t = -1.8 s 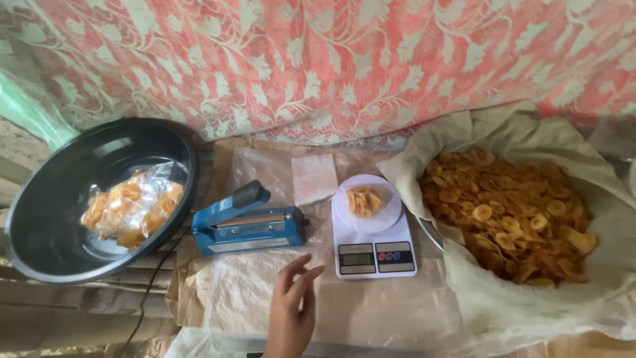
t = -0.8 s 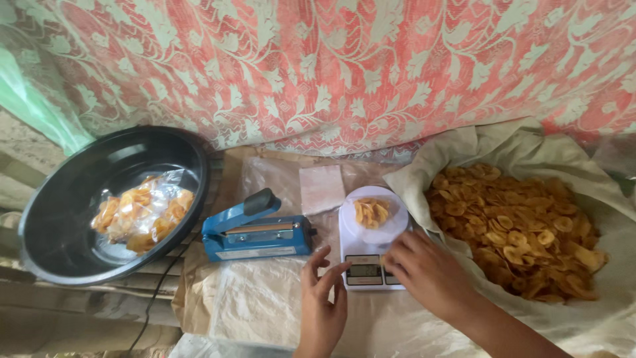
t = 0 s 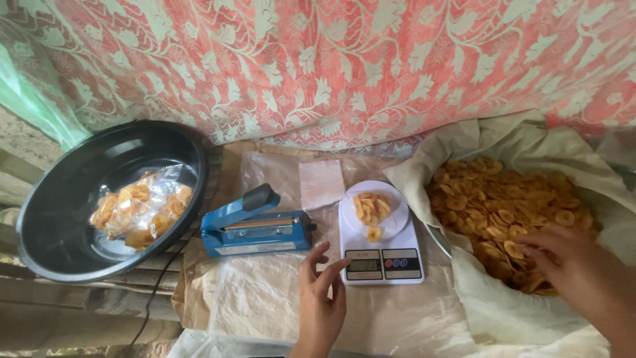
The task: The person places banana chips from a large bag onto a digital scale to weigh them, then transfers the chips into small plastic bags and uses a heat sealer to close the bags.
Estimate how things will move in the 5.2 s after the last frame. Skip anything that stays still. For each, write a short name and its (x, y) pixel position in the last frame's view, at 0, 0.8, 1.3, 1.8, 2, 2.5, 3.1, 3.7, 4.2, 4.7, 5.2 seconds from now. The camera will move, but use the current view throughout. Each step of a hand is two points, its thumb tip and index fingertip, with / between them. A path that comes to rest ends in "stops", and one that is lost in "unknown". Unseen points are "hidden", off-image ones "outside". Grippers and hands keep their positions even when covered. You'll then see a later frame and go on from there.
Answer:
small clear plastic bag of banana chips: (372, 210) (372, 210) (372, 210) (372, 210) (372, 210) (372, 210) (335, 266) (310, 266) (310, 293) (340, 274) (337, 273)
long banana chip: hidden (492, 240) (392, 302) hidden hidden hidden hidden hidden hidden hidden hidden
left hand: (335, 284)/(347, 261) (329, 283)/(340, 261) (329, 287)/(340, 264) (332, 289)/(342, 266) (330, 285)/(342, 261) (354, 261)/(371, 245) (303, 265)/(301, 254) (285, 281)/(285, 271) (299, 272)/(298, 270) (320, 268)/(317, 252) (311, 262)/(328, 263)
right hand: (529, 252)/(528, 241) (498, 237)/(503, 235) (403, 288)/(401, 293) (389, 304)/(378, 283) outside/(381, 344) (407, 296)/(397, 268) (365, 259)/(359, 251) (344, 268)/(338, 263) (335, 278)/(329, 242) (349, 256)/(347, 241) (351, 252)/(344, 244)

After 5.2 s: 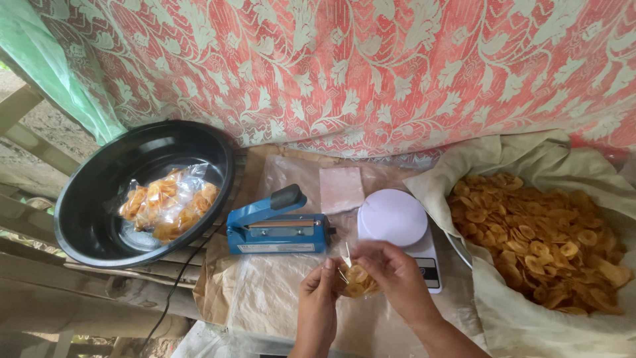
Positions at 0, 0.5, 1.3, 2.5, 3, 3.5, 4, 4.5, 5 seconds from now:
small clear plastic bag of banana chips: (355, 277) (349, 277) (329, 209) (280, 229) stops
left hand: (327, 265)/(344, 268) (318, 258)/(334, 260) (270, 253)/(283, 248) (272, 229)/(259, 227) (264, 235)/(260, 232) (262, 233)/(265, 230) (262, 234)/(251, 234) stops
right hand: (368, 257)/(361, 249) (364, 255)/(356, 249) (332, 199)/(328, 197) (305, 238)/(290, 234) (305, 234)/(293, 225) (309, 235)/(300, 227) (284, 218)/(271, 203) (288, 215)/(275, 195) (311, 238)/(301, 224)

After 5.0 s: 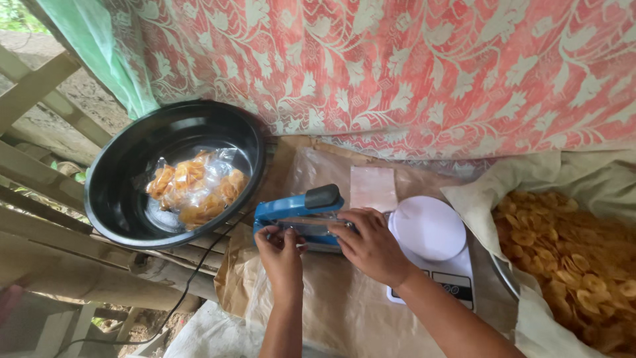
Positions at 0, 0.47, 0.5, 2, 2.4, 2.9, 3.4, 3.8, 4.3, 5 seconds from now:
small clear plastic bag of banana chips: (312, 225) (318, 225) (318, 225) (326, 221) (319, 222) (321, 219) (316, 203) stops
left hand: (290, 231)/(279, 230) (293, 234)/(300, 227) (294, 234)/(300, 228) (311, 230)/(317, 231) (307, 233)/(312, 236) (310, 233)/(313, 236) (309, 233)/(313, 237) (308, 233)/(312, 236) (307, 234)/(310, 237) (302, 236)/(309, 239)
right hand: (344, 243)/(336, 227) (343, 243)/(333, 233) (343, 243)/(333, 234) (349, 244)/(339, 236) (341, 232)/(333, 213) (350, 203)/(342, 179) (342, 223)/(331, 204) (343, 225)/(332, 208) (342, 227)/(331, 212) (342, 225)/(333, 214)

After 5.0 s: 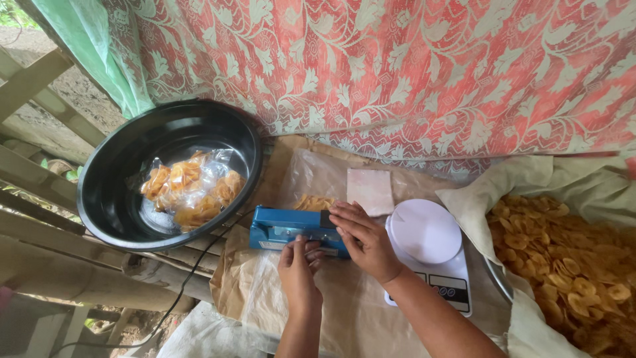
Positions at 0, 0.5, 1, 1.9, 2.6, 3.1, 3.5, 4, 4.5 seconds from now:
small clear plastic bag of banana chips: (314, 205) (315, 207) (314, 206) (332, 240) (379, 304) (377, 316) (372, 313) (377, 321) (379, 322)
left hand: (299, 239)/(305, 241) (306, 237)/(310, 242) (306, 234)/(309, 241) (327, 230)/(330, 237) (367, 293)/(363, 273) (359, 293)/(360, 277) (353, 289)/(354, 277) stops
right hand: (340, 229)/(330, 217) (342, 230)/(332, 218) (341, 229)/(332, 217) (350, 248)/(351, 221) (384, 282)/(376, 258) (376, 290)/(371, 272) (372, 294)/(366, 272) (373, 290)/(366, 280) (369, 301)/(362, 284)

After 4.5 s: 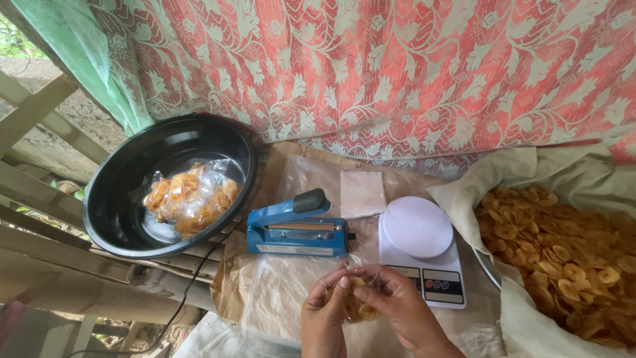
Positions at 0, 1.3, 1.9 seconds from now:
small clear plastic bag of banana chips: (360, 299) (196, 197) (196, 197)
left hand: (343, 281)/(347, 272) (311, 320)/(309, 300) (388, 346)/(390, 329)
right hand: (359, 289)/(353, 274) (448, 251)/(441, 227) (372, 208)/(368, 204)

